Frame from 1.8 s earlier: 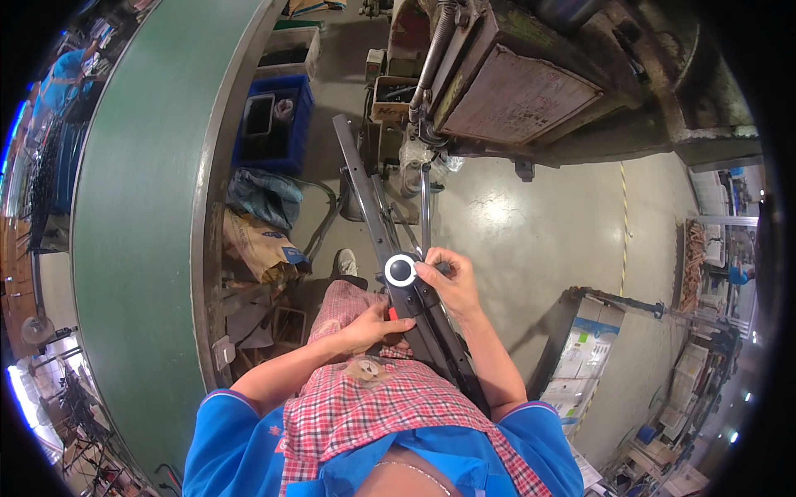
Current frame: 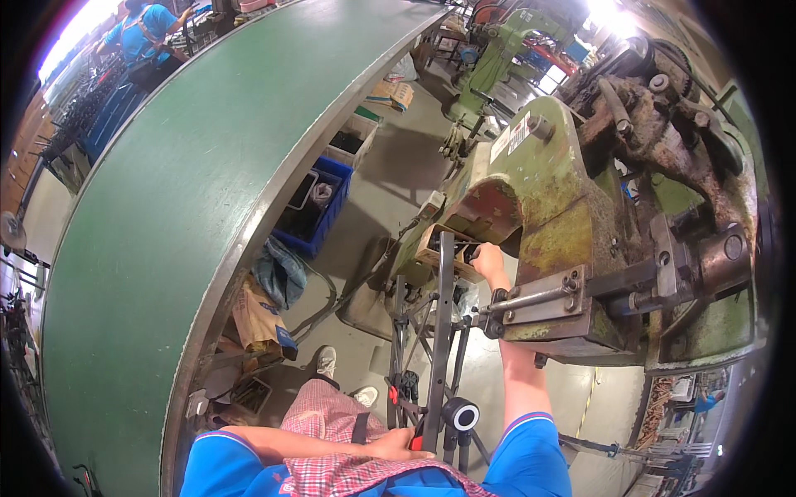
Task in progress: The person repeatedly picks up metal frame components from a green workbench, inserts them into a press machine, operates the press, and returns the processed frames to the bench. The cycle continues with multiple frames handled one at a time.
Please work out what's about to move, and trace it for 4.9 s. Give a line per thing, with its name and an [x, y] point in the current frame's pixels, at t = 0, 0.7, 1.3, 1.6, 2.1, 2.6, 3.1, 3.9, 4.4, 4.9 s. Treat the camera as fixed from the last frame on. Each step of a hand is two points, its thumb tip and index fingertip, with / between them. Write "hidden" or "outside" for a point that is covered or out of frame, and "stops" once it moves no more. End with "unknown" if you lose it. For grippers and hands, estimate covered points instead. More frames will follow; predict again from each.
black folding metal stroller frame: [433, 379] [426, 400] [418, 408] [416, 409] [434, 428] [448, 422] [453, 423] [412, 436] [289, 383] [135, 392]
left hand: [430, 456]/[423, 439] [435, 455]/[434, 437] [416, 434]/[404, 420] [417, 327]/[451, 291] [432, 339]/[467, 310] [432, 330]/[454, 294] [433, 334]/[465, 298] [425, 414]/[420, 418] [217, 488]/[220, 487] outside
right hand: [472, 262]/[475, 256] [464, 319]/[462, 322] [450, 477]/[442, 458] [446, 482]/[445, 458] [465, 484]/[462, 471] [477, 477]/[476, 466] [482, 476]/[481, 464] outside/[445, 479] outside [145, 476]/[139, 473]

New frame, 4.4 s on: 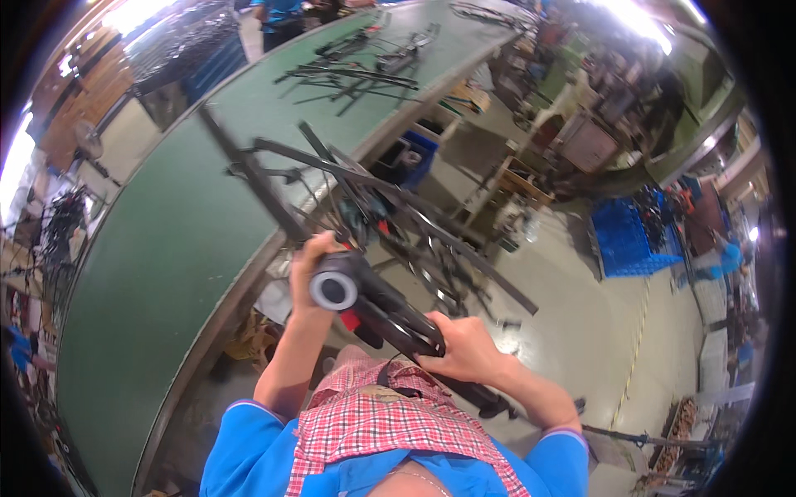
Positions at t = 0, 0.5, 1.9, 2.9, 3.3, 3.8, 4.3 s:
black folding metal stroller frame: [379, 255] [199, 270] [142, 304] [142, 304] [142, 304] [142, 304] [149, 320]
left hand: [326, 244]/[325, 251] [170, 363]/[171, 354] [374, 279]/[365, 267] [389, 288]/[383, 277] [398, 289]/[394, 280] [297, 274]/[289, 266] [72, 313]/[64, 331]
right hand: [424, 358]/[426, 324] [196, 298]/[190, 294] [525, 246]/[525, 241] [519, 231]/[523, 230] [527, 212]/[524, 210] [402, 230]/[409, 231] [277, 255]/[283, 256]

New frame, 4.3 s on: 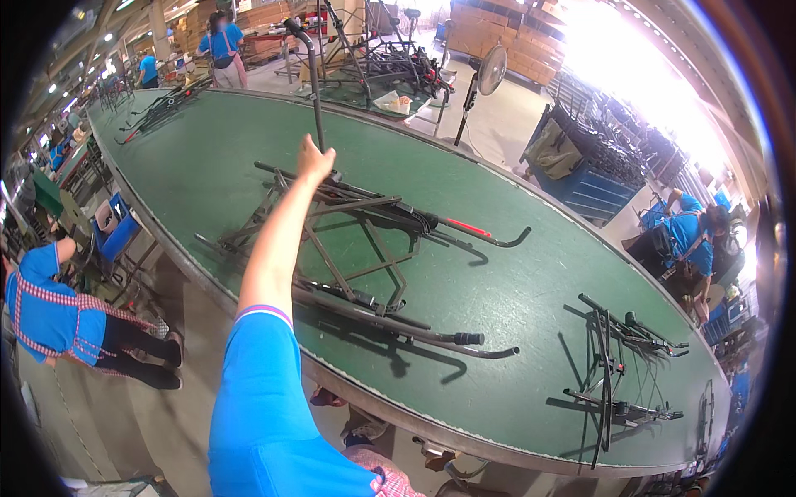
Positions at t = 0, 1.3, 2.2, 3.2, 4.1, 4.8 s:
black folding metal stroller frame: [354, 255] [398, 263] stops
black folding metal stroller frame: [622, 367] [622, 367] [554, 372] [545, 376] [537, 384] [542, 370]
left hand: [333, 150]/[307, 134] [554, 411]/[569, 396] [468, 383]/[468, 371] [494, 437]/[488, 455] [603, 437]/[597, 439] [510, 414]/[515, 411]
right hand: [460, 453]/[459, 457] outside [566, 449]/[585, 426] [554, 421]/[550, 421] [562, 393]/[560, 365] [544, 432]/[543, 398]

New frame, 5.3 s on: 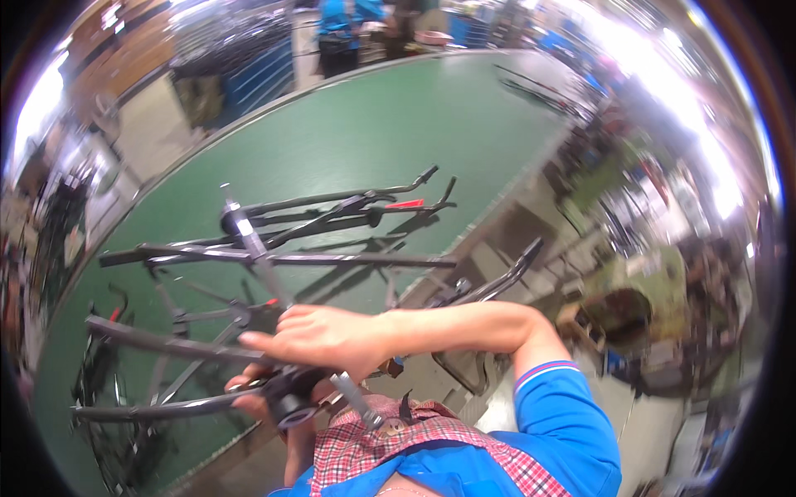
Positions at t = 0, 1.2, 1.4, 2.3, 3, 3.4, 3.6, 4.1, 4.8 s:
black folding metal stroller frame: [286, 298] [527, 479] [546, 464] [560, 459] [573, 440] stops
left hand: [233, 406]/[243, 376] [511, 420]/[500, 434] [521, 409]/[508, 423] [525, 417]/[514, 431] [522, 401]/[512, 399] [579, 333]/[584, 333] [577, 333]/[584, 338] [579, 341]/[583, 337] [577, 339]/[582, 336]
right hand: [325, 399]/[246, 334] [522, 467]/[544, 453] [537, 456]/[556, 443] [545, 458]/[560, 444] [536, 461]/[550, 448] stops

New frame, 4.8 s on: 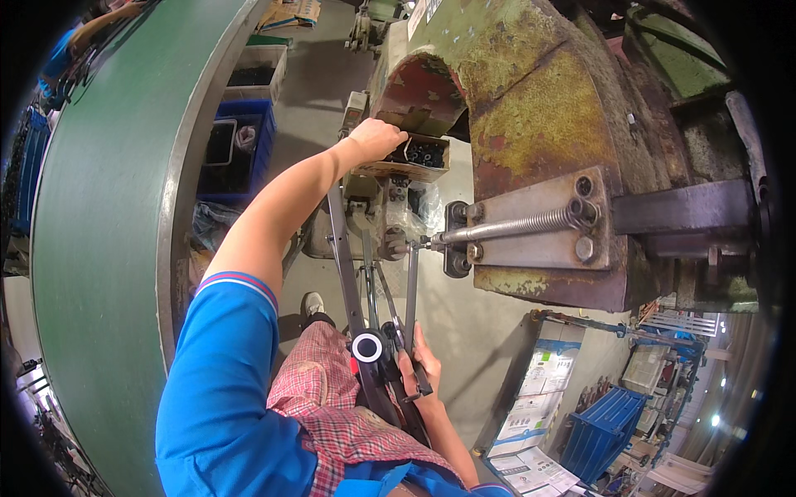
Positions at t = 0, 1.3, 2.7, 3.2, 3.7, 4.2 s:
black folding metal stroller frame: [379, 350] [383, 370] [405, 366] [421, 343] [420, 331] [417, 335]
left hand: [392, 148]/[398, 140] [420, 239]/[416, 234] [427, 402]/[414, 376] [444, 405]/[427, 377] stops
right hand: [402, 353]/[421, 324] [407, 365]/[407, 355] [430, 236]/[427, 235] [434, 204]/[427, 206] [421, 143]/[425, 134] [413, 148]/[416, 140]

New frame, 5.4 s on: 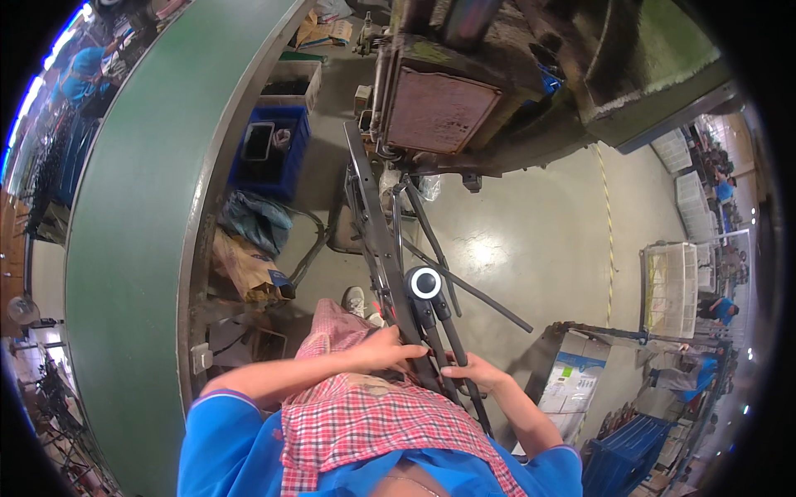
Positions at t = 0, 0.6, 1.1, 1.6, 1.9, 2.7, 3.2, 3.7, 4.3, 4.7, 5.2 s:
black folding metal stroller frame: [413, 304] [433, 308] [437, 308] [443, 306] [446, 305] [427, 349] [209, 402] [149, 427] [138, 394] [127, 395] [127, 395]
left hand: [417, 347]/[413, 337] [377, 204]/[399, 170] [387, 204]/[409, 166] [379, 210]/[409, 166] [378, 210]/[407, 166] [408, 300]/[408, 309] [166, 437]/[171, 428] [199, 489]/[195, 475] [156, 481]/[158, 474] [223, 339]/[217, 326] [294, 309]/[284, 297]
right hand: [445, 366]/[436, 359] [464, 380]/[462, 371] [474, 375]/[476, 370] [482, 369]/[484, 364] [485, 366]/[488, 362] [452, 408]/[458, 387] [307, 483]/[300, 461] [166, 440]/[162, 439] [281, 383]/[274, 376] [424, 224]/[423, 218] [433, 193]/[433, 191]

